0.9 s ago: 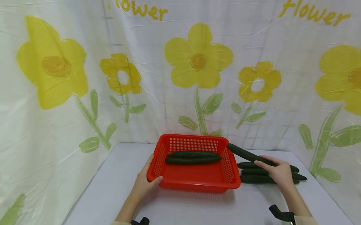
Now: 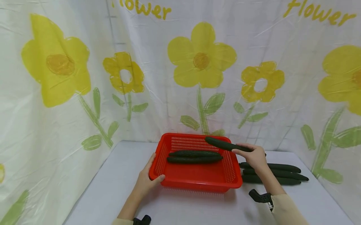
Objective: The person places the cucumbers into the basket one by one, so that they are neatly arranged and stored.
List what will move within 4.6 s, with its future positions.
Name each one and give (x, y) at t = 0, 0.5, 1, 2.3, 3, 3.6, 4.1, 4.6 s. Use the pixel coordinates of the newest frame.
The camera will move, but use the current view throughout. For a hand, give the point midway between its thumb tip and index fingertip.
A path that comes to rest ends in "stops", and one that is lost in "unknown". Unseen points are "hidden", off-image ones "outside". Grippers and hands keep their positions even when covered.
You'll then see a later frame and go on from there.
dark green cucumber: (232, 148) (223, 144) (212, 143) (194, 149) (193, 156) (192, 164) (194, 168) (194, 168)
right hand: (231, 148) (222, 143) (209, 142) (191, 149) (190, 157) (190, 164) (192, 159) (191, 154)

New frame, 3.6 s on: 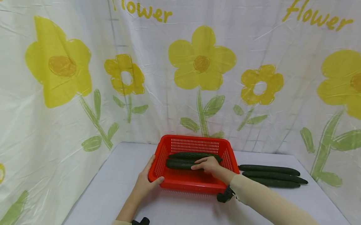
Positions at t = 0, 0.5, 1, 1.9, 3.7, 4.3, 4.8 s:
right hand: (190, 165) (192, 160) (191, 155) (200, 148) (266, 163) (267, 177) (268, 182)

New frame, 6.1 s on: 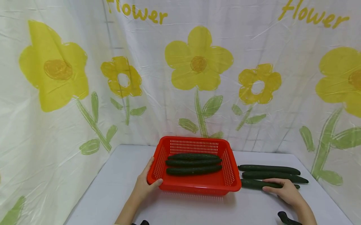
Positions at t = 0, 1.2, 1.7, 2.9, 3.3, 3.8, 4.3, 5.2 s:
dark green cucumber: (268, 186) (271, 168) (266, 166) (241, 153) (228, 152) (216, 154) (205, 154) (192, 158)
right hand: (260, 184) (265, 168) (261, 164) (236, 152) (223, 152) (211, 153) (199, 152) (186, 156)

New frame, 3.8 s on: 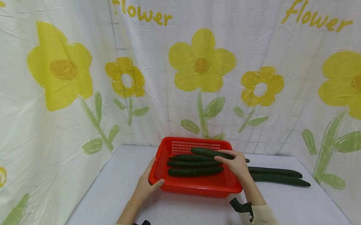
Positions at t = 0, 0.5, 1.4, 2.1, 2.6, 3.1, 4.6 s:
dark green cucumber: (218, 155) (207, 155) (194, 158) (194, 165) (195, 171) (199, 181) (199, 181)
right hand: (213, 154) (201, 153) (188, 157) (188, 165) (188, 169) (190, 165) (189, 159)

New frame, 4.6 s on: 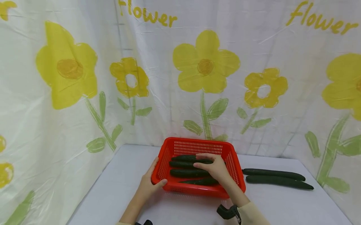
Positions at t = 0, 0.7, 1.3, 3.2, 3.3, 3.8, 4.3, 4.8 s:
right hand: (192, 160) (216, 157) (241, 159) (270, 174) (271, 175) (268, 180) stops

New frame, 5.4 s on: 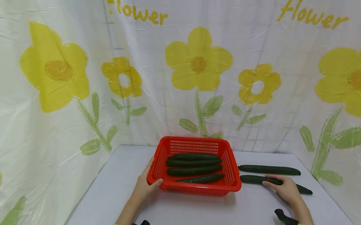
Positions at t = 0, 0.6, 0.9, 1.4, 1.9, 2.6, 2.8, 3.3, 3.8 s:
long curved dark green cucumber: (276, 182) (277, 176) (281, 171) (288, 162) (284, 159) (266, 155) (261, 152) (246, 152) (233, 152)
right hand: (261, 178) (263, 173) (266, 168) (273, 159) (269, 156) (251, 150) (246, 148) (232, 148) (219, 148)

